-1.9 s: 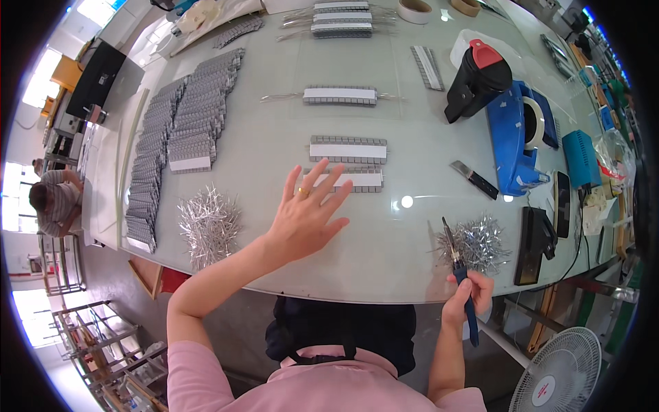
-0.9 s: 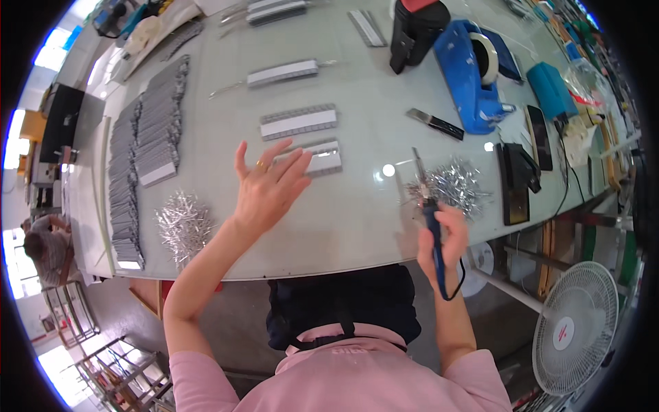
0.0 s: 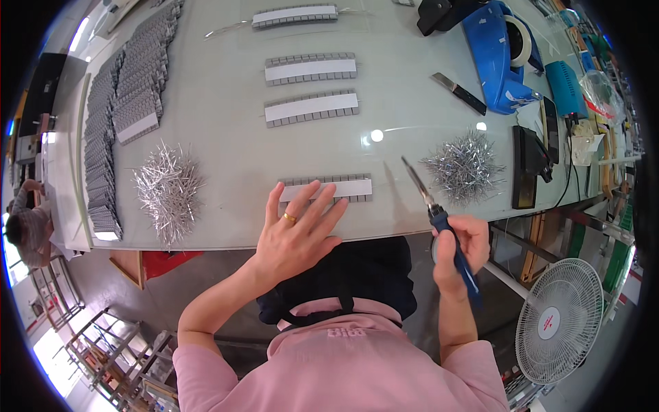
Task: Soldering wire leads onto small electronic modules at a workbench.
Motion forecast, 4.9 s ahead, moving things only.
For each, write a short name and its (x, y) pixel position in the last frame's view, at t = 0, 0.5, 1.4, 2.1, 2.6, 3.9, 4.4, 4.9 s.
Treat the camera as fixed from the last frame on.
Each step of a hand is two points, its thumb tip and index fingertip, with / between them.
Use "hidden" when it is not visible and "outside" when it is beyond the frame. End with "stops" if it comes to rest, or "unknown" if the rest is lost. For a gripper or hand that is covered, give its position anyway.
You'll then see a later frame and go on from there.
blue soldering iron: (440, 220) (427, 233) (424, 240) (406, 229) (357, 235) (444, 193) (453, 201) (463, 194)
gray module with white stripe: (325, 190) (324, 190) (329, 189) (327, 189) (327, 189) (330, 187) (335, 212) (343, 227)
left hand: (333, 239)/(343, 204) (331, 238)/(341, 205) (331, 238)/(344, 206) (250, 232)/(229, 206) (285, 227)/(276, 196) (354, 248)/(340, 187) (335, 242)/(339, 208) (321, 234)/(339, 215)
right hand: (438, 234)/(452, 222) (430, 236)/(437, 230) (420, 242)/(431, 236) (411, 238)/(421, 230) (356, 238)/(365, 230) (457, 197)/(458, 192) (465, 205)/(466, 200) (476, 195)/(473, 189)

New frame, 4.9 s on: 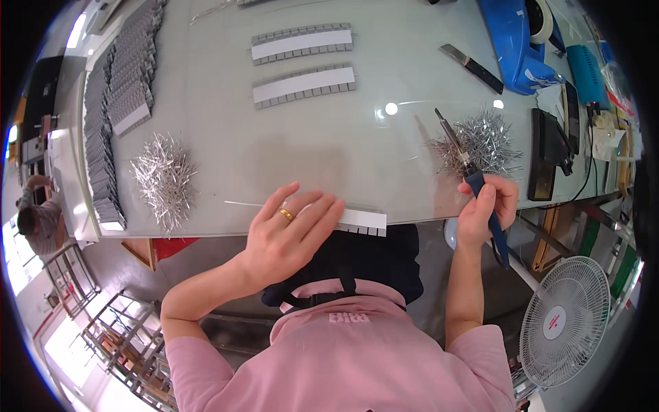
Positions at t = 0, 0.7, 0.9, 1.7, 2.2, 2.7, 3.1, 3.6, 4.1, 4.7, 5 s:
blue soldering iron: (476, 183) (468, 188) (472, 189) (422, 179) (428, 213) (428, 223) (433, 220) (459, 226) (384, 215) (344, 214) (338, 210)
gray module with white stripe: (340, 217) outside stops
gray module with white stripe: (304, 84) (304, 84) (304, 84) (313, 182) (314, 172) (318, 170) stops
thin silver wire lead: hidden hidden hidden hidden hidden hidden hidden hidden (234, 142) (253, 152) (254, 152)
left hand: (319, 221)/(337, 203) (278, 0)/outside (300, 89)/(308, 51) (324, 229)/(325, 189) (327, 221)/(327, 180) unknown
right hand: (489, 186)/(487, 178) (475, 198)/(478, 191) (478, 198)/(481, 192) (404, 190)/(432, 181) (417, 221)/(437, 211) (432, 225)/(438, 219) (436, 220)/(442, 216) (461, 232)/(466, 223) (389, 220)/(399, 207) (347, 218)/(354, 205) (340, 216)/(345, 203)

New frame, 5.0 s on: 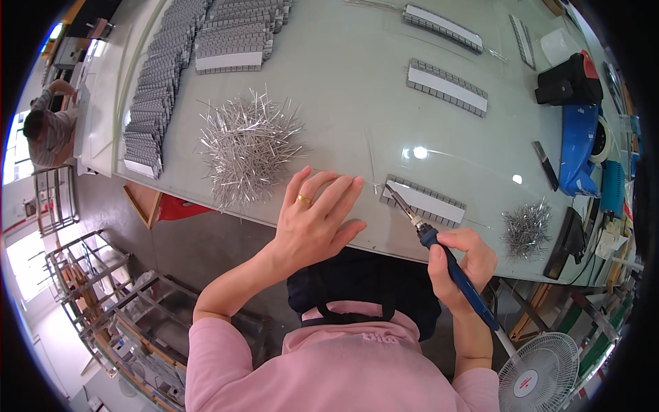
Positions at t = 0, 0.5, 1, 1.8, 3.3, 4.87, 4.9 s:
blue soldering iron: (433, 243) (429, 243) (430, 242) (425, 240) (522, 257) (505, 249) (505, 249)
gray module with white stripe: (424, 202) (424, 202) (424, 202) (424, 202) (448, 240) (445, 26) (445, 26)
gray module with white stripe: (448, 88) (448, 88) (448, 88) (448, 88) (448, 88) (434, 106) (431, 107)
left hand: (358, 224)/(360, 181) (352, 223)/(357, 182) (354, 225)/(361, 183) (350, 208)/(358, 170) (439, 233)/(464, 226) (430, 137)/(450, 102) (428, 137)/(448, 103)
right hand: (432, 249)/(443, 240) (430, 245)/(439, 238) (429, 245)/(440, 238) (425, 239)/(433, 234) (525, 263)/(527, 259) (504, 254)/(509, 252) (504, 255)/(508, 252)

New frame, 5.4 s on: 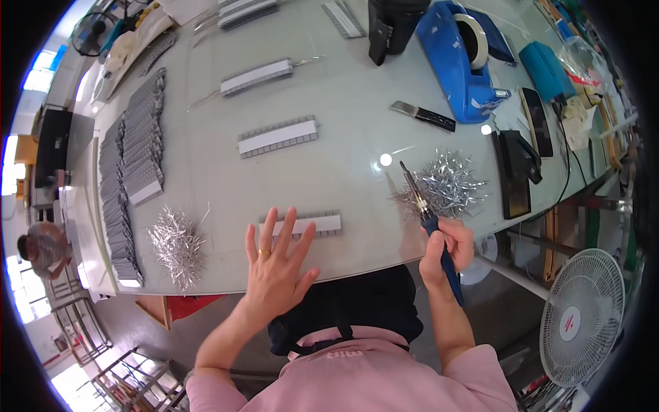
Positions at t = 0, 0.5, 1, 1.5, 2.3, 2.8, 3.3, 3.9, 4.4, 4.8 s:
blue soldering iron: (432, 228) (436, 228) (412, 261) (411, 258) (402, 265) (401, 264) (391, 262) (335, 267) (320, 263) (312, 267)
left hand: (318, 267)/(316, 227) (371, 252)/(375, 218) (315, 268)/(321, 235) (322, 270)/(327, 236) unknown
right hand: (431, 234)/(440, 225) (438, 233)/(445, 226) (416, 261)/(424, 255) (412, 257)/(418, 254) (402, 268)/(409, 261) (401, 267)/(407, 260) (393, 268)/(402, 257) (339, 270)/(341, 259) (324, 267)/(323, 257) (315, 268)/(312, 262)

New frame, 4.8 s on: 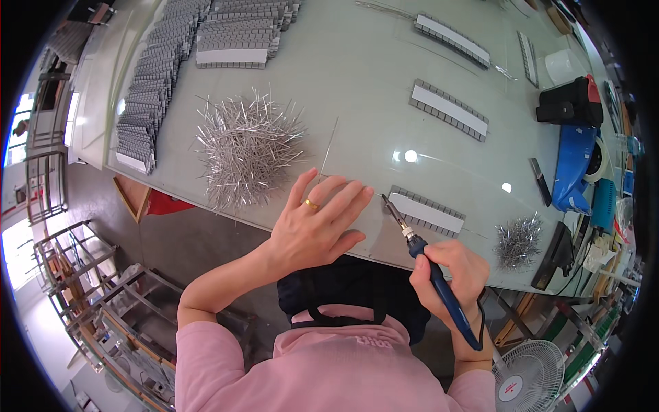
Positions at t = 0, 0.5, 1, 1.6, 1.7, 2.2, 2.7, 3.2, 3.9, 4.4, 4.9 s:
blue soldering iron: (424, 256) (497, 257) (502, 272) (506, 268) (506, 267) (496, 266) (499, 262) (497, 269) (476, 256) (500, 255) (493, 265)
gray module with white stripe: (426, 212) (426, 212) (414, 216) (412, 275) (428, 253) (455, 39) stops
gray module with white stripe: (450, 110) (450, 110) (450, 110) (450, 110) (450, 110) (450, 110) (431, 152) (412, 214) (405, 213) stops
left hand: (353, 239)/(369, 194) (388, 268)/(399, 219) (402, 273)/(424, 219) (401, 273)/(423, 266) (414, 248)/(441, 241) (442, 46)/(461, 36) (413, 170)/(441, 141) (398, 226)/(427, 205) (390, 256)/(414, 225) (435, 267)/(456, 232) (438, 276)/(457, 240)
right hand: (422, 258)/(433, 253) (501, 268)/(503, 259) (509, 278)/(508, 272) (512, 274)/(513, 269) (510, 275)/(509, 269) (498, 274)/(500, 269) (501, 270)/(504, 266) (492, 274)/(503, 271) (458, 258)/(478, 262) (483, 252)/(508, 257) (475, 270)/(496, 276)

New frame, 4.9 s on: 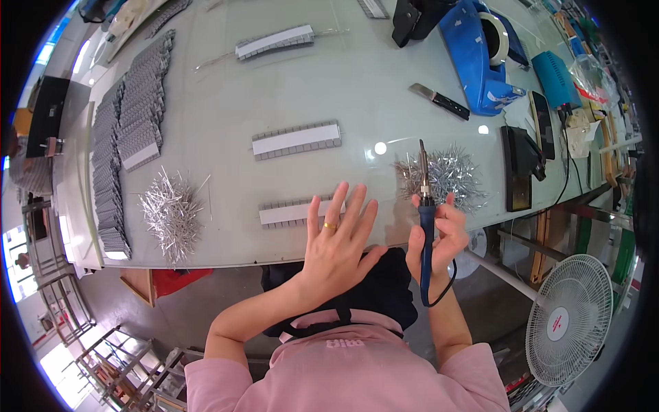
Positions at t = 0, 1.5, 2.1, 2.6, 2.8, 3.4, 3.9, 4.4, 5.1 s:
blue soldering iron: (427, 212) (412, 250) (408, 255) (414, 244) (418, 245) (375, 252) (329, 250) (325, 250) (449, 224)
right hand: (410, 228)/(436, 222) (412, 253)/(421, 247) (409, 256)/(416, 249) (419, 249)/(426, 239) (419, 251)/(429, 241) (376, 259)/(390, 244) (330, 253)/(335, 242) (325, 249)/(328, 242) (460, 229)/(461, 218)

